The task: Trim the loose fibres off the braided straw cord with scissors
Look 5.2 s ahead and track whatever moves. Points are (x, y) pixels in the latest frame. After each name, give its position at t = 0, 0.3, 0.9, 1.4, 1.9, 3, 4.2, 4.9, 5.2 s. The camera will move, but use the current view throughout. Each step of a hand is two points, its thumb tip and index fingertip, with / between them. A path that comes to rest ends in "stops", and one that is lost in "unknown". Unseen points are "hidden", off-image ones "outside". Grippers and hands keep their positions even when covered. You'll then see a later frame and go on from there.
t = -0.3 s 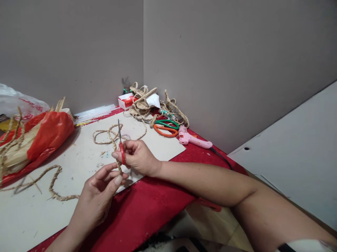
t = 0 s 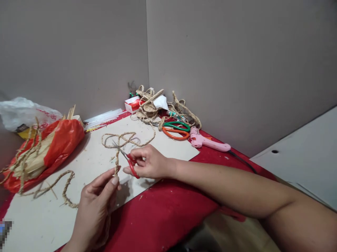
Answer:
small red-handled scissors: (127, 158) (123, 163) (124, 165) (124, 165) (125, 167) (125, 157) (135, 139) (129, 152) (124, 164)
braided straw cord: (116, 165) (109, 160) (110, 159) (112, 161) (114, 162) (107, 161) (129, 165) (111, 160) (106, 158)
left hand: (117, 179)/(114, 170) (110, 174)/(107, 166) (110, 174)/(105, 168) (110, 172)/(107, 169) (113, 172)/(110, 171) (103, 172)/(109, 159) (127, 178)/(126, 176) (110, 171)/(112, 166) (105, 170)/(106, 166)
right hand: (124, 173)/(136, 169) (131, 173)/(137, 164) (133, 171)/(139, 162) (134, 171)/(139, 163) (134, 172)/(139, 165) (132, 164)/(139, 162) (125, 153)/(135, 154) (129, 165)/(141, 161) (133, 173)/(139, 166)

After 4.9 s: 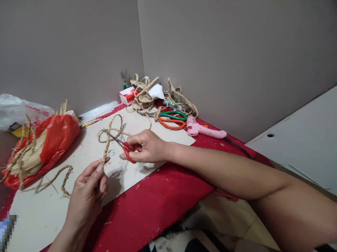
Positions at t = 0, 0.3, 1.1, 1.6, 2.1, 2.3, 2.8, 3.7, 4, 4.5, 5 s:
small red-handled scissors: (123, 145) (119, 158) stops
left hand: (104, 165)/(107, 160) (99, 165)/(100, 160) (103, 165)/(102, 162) (102, 165)/(103, 162) (104, 164)/(104, 161) (103, 165)/(104, 162) (104, 163)/(106, 165) (104, 163)/(106, 163) (96, 162)/(96, 163) (102, 167)/(102, 162) (105, 167)/(104, 162)
right hand: (122, 158)/(136, 154) (128, 166)/(135, 158) (128, 166)/(134, 157) (128, 165)/(135, 156) (128, 164)/(135, 157) (129, 166)/(135, 158) (131, 164)/(137, 161) (129, 163)/(136, 162) (127, 166)/(133, 159) stops

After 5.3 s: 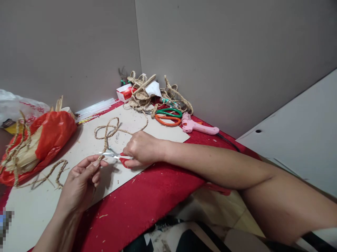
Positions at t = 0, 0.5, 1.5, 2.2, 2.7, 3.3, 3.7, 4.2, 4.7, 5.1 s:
small red-handled scissors: (117, 156) (119, 157) (117, 136) (120, 128) (119, 130) (114, 150) (114, 150) (114, 151) (115, 153) (115, 154)
braided straw cord: (104, 150) (105, 151) (104, 149) (122, 156) (119, 156) (94, 148) (96, 147) (100, 147) stops
left hand: (102, 162)/(101, 158) (103, 162)/(102, 158) (100, 161)/(100, 156) (117, 173)/(114, 174) (112, 169)/(114, 170) (93, 158)/(96, 155) (95, 158)/(95, 161) (100, 159)/(100, 155) stops
right hand: (124, 163)/(131, 157) (126, 160)/(132, 157) (114, 149)/(127, 152) (112, 144)/(126, 144) (112, 142)/(127, 143) (121, 157)/(126, 151) (122, 157)/(126, 147) (121, 159)/(126, 150) (120, 161)/(126, 153) (122, 161)/(128, 155)

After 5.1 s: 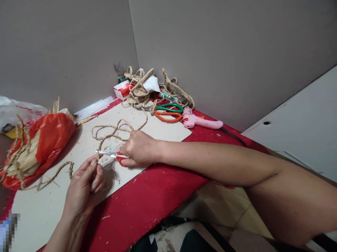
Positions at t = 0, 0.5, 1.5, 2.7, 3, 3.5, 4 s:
small red-handled scissors: (115, 155) (113, 152) (119, 113) (111, 122) (108, 150) (113, 154) (114, 158)
braided straw cord: (99, 150) (96, 149) (113, 152) (86, 153) (88, 154) (93, 154) (94, 158)
left hand: (98, 161)/(101, 156) (92, 162)/(98, 155) (116, 170)/(114, 175) (89, 162)/(91, 156) (90, 163)/(91, 156) (98, 163)/(95, 157) (98, 165)/(96, 162)
right hand: (122, 162)/(128, 155) (121, 159)/(127, 154) (117, 106)/(113, 123) (107, 128)/(118, 130) (116, 158)/(119, 150) (119, 160)/(122, 149) (120, 164)/(126, 154)

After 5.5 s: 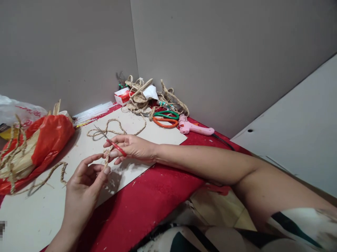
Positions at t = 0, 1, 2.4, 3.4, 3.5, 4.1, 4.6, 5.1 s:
small red-handled scissors: (112, 143) (112, 128) (111, 156) (117, 139) (116, 138) (116, 134) (112, 159) (113, 159)
braided straw cord: (107, 160) (112, 155) (97, 151) (112, 160) (114, 160) (109, 156) (95, 153) (98, 152)
left hand: (109, 168)/(103, 156) (108, 172)/(106, 164) (90, 167)/(94, 163) (114, 175)/(115, 165) (116, 176)/(115, 164) (107, 170)/(105, 171) (96, 164)/(93, 163) (98, 164)/(96, 165)
right hand: (109, 154)/(105, 147) (114, 143)/(114, 131) (119, 164)/(122, 152) (108, 151)/(115, 155) (108, 153)/(115, 155) (109, 150)/(115, 152) (120, 166)/(125, 154) (121, 166)/(128, 157)

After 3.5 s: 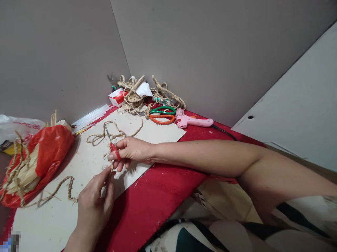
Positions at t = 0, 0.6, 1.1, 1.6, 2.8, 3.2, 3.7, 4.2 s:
small red-handled scissors: (112, 143) (111, 140) (111, 164) (113, 164) (114, 140) (124, 122) (122, 122) (120, 128)
braided straw cord: (112, 166) (107, 162) (94, 161) (96, 159) (112, 164) (116, 156) (113, 164) (119, 164)
left hand: (116, 181)/(114, 170) (106, 177)/(105, 177) (95, 172)/(93, 171) (97, 171)/(96, 172) (115, 177)/(113, 173) (109, 177)/(110, 173) (113, 183)/(113, 183) (115, 184)/(117, 188)
right hand: (104, 160)/(112, 160) (104, 158)/(112, 158) (119, 170)/(124, 158) (121, 170)/(127, 159) (103, 147)/(109, 155) (115, 123)/(119, 131) (113, 121)/(120, 131) (109, 129)/(117, 140)

